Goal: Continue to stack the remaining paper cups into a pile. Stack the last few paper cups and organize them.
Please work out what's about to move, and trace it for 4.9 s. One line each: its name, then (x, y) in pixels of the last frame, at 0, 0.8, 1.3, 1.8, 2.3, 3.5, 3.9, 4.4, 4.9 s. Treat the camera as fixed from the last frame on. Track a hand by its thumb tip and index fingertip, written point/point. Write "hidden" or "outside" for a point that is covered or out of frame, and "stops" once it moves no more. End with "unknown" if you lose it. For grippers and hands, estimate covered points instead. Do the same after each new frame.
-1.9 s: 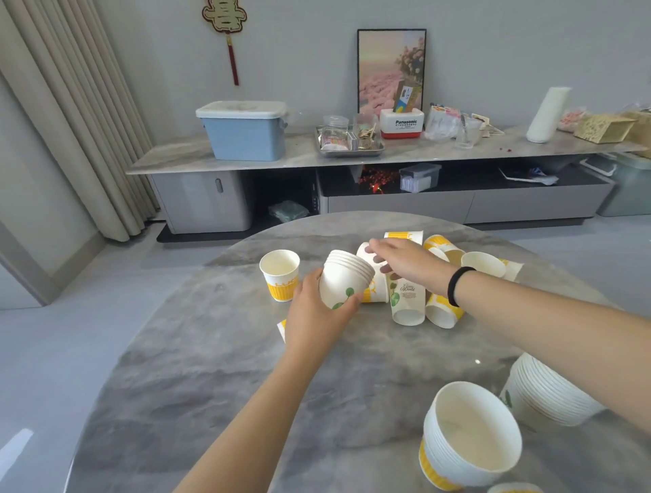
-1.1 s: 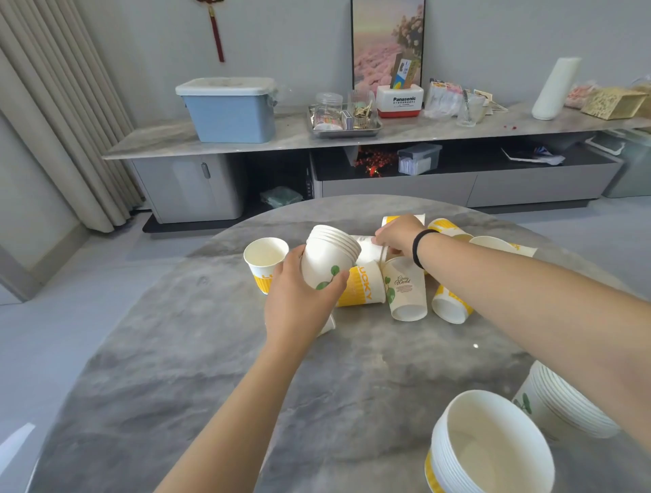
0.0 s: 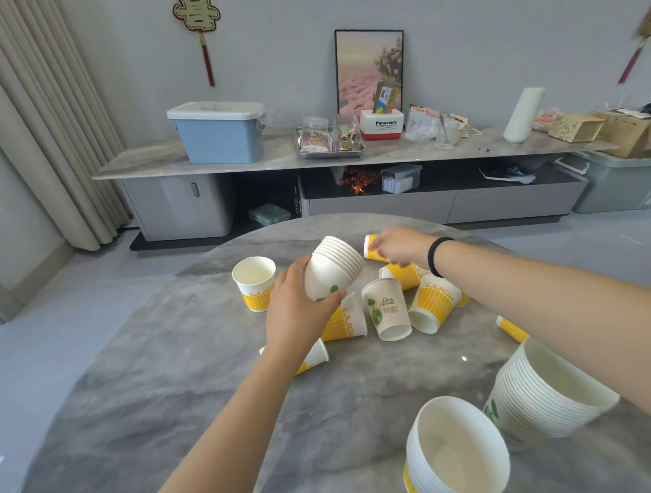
short stack of white leaf-print cups: (332, 269) (359, 277) (490, 279) (633, 307) (618, 343) hidden hidden hidden hidden
white leaf-print paper cup: (387, 309) (416, 235) hidden hidden hidden hidden hidden hidden hidden
tall stack of white leaf-print cups: (544, 394) (544, 394) (544, 394) (544, 394) (557, 402) (643, 303) stops
yellow paper cup: (513, 329) (513, 329) (513, 329) (513, 329) hidden (486, 311) (518, 340) (487, 370) (414, 386)
left hand: (343, 288)/(314, 253) (369, 307)/(339, 258) (516, 320)/(452, 261) outside/(594, 290) (638, 399)/(575, 325) (579, 335)/(564, 310) (573, 312)/(562, 322) (539, 365)/(550, 383) (421, 387)/(436, 441)
right hand: (375, 246)/(373, 251) (428, 204)/(424, 219) (517, 254)/(528, 290) (643, 308)/outside outside/(619, 293) outside outside (590, 479)/(579, 357) outside/(474, 401)

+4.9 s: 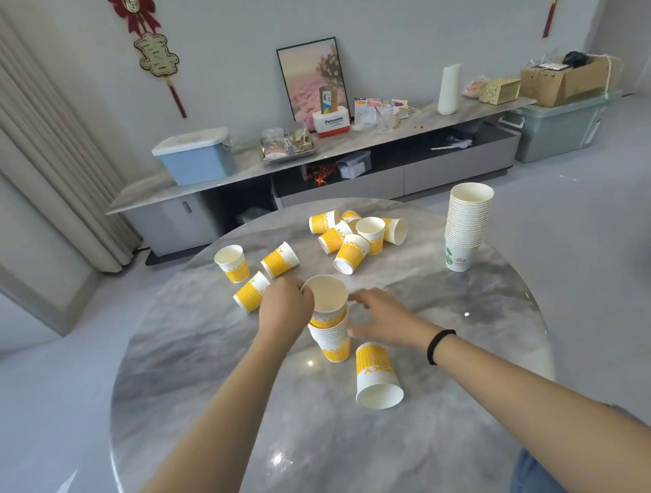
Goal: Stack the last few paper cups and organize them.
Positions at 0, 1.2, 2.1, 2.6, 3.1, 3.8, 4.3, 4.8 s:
yellow paper cup: (377, 376) (330, 290) hidden hidden hidden hidden hidden hidden
yellow paper cup: (251, 293) (251, 293) (251, 293) (248, 294) (256, 303) (307, 257) (319, 292) hidden
yellow paper cup: (351, 254) (351, 254) (351, 254) (350, 252) (346, 263) (349, 234) (321, 262) (317, 286)
yellow paper cup: (371, 234) (371, 234) (371, 234) (371, 234) (365, 233) (374, 199) (322, 212) (317, 221)
left hand: (300, 286)/(303, 306) (301, 294)/(326, 289) (303, 286)/(304, 277) (278, 269)/(282, 267) (280, 284)/(274, 271) (317, 243)/(291, 220) (339, 295)/(279, 258) (334, 288)/(286, 254)
right hand: (345, 329)/(343, 294) (339, 264)/(344, 297) (327, 273)/(318, 271) (335, 250)/(338, 260) (338, 250)/(350, 240) (357, 212)/(364, 218) (322, 249)/(334, 248) (329, 226)/(315, 228)

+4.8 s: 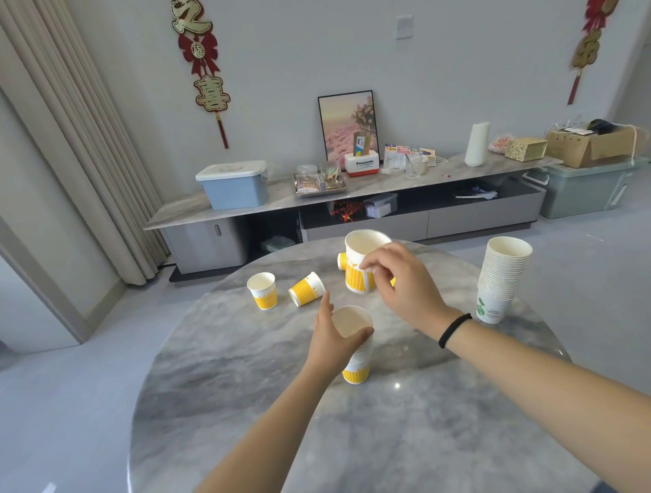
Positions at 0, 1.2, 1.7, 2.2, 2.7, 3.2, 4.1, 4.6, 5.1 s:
yellow paper cup: (306, 290) (306, 290) (319, 292) (293, 257) (266, 279) (326, 277) hidden hidden hidden
yellow paper cup: (262, 291) (262, 291) (262, 291) (262, 291) (270, 296) (330, 294) (354, 291) (343, 292) (353, 292)
yellow paper cup: hidden (391, 277) (398, 280) (359, 268) (329, 266) (363, 293) (352, 276) hidden hidden
yellow paper cup: (363, 275) (363, 275) (363, 275) (363, 275) (363, 275) (363, 275) (360, 267) (358, 262) (353, 270)
left hand: (373, 327)/(326, 288) (329, 291)/(330, 280) (320, 305)/(319, 278) (302, 265)/(284, 251) (279, 284)/(255, 277) (335, 287)/(324, 272) (360, 292)/(340, 259) (351, 290)/(337, 265) (356, 296)/(335, 264)
right hand: (377, 267)/(363, 267) (381, 279)/(385, 271) (398, 283)/(399, 280) (368, 256)/(359, 252) (335, 256)/(328, 246) (366, 271)/(360, 266) (367, 262)/(357, 261) (366, 257)/(367, 263) (358, 272)/(358, 276)

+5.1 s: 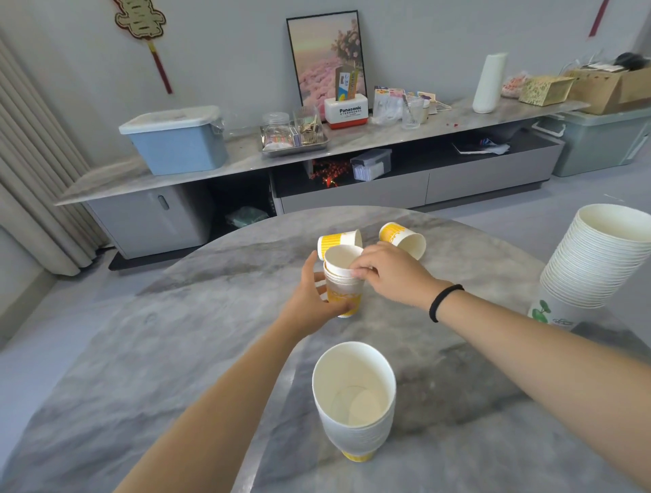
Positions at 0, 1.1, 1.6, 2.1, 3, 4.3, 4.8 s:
stack of yellow paper cups: (354, 401) (354, 401) (354, 401) (354, 401) (354, 401) (371, 415) (622, 377)
yellow paper cup: (345, 295) (347, 288) (347, 288) (347, 290) (336, 246) (371, 376) hidden
yellow paper cup: (338, 243) (310, 255) (330, 223) (344, 263) hidden hidden hidden
yellow paper cup: (403, 240) (386, 247) (377, 189) (349, 234) (330, 198) hidden hidden
left hand: (350, 303)/(317, 253) (317, 271)/(298, 247) (350, 248)/(327, 218) (359, 291)/(334, 248) (356, 244)/(321, 198) (407, 417)/(374, 347) outside
right hand: (353, 266)/(352, 272) (381, 256)/(388, 233) (375, 183)/(398, 163) (326, 225)/(338, 193) (349, 187)/(342, 175) (404, 349)/(373, 350) outside

